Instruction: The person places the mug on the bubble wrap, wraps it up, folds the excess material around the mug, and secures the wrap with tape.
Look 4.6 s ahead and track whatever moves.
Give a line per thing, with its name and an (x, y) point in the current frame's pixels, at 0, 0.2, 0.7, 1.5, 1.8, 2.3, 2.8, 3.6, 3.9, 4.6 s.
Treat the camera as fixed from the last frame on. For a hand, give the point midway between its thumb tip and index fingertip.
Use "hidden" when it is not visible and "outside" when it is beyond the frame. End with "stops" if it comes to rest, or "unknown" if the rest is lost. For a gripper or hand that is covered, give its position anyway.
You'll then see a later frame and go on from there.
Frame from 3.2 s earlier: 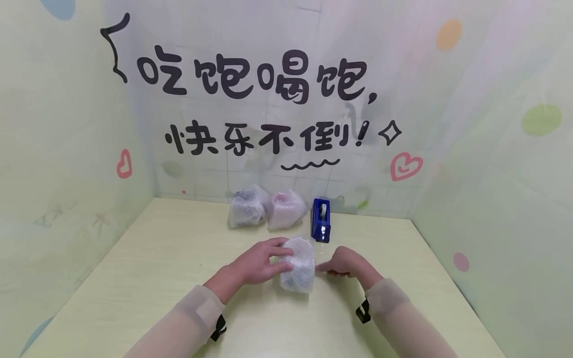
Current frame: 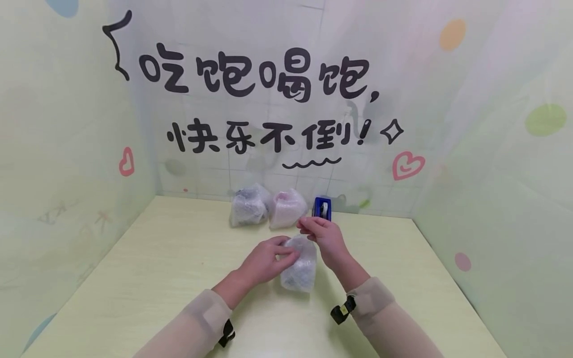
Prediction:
left hand: (289, 253) (290, 256) (290, 259) (290, 259) (290, 260) (290, 260) (291, 259) (285, 242) (292, 236) (275, 247)
right hand: (291, 220) (291, 220) (291, 227) (294, 231) (291, 234) (291, 240) (292, 240) (304, 237) (288, 270) (300, 264)

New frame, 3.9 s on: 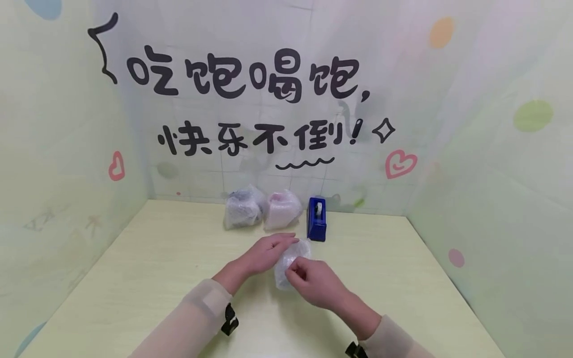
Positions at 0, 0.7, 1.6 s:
white bubble-wrapped mug: (292, 264) (289, 257) (263, 238)
left hand: (286, 238) (269, 249) (244, 237)
right hand: (282, 272) (294, 265) (271, 236)

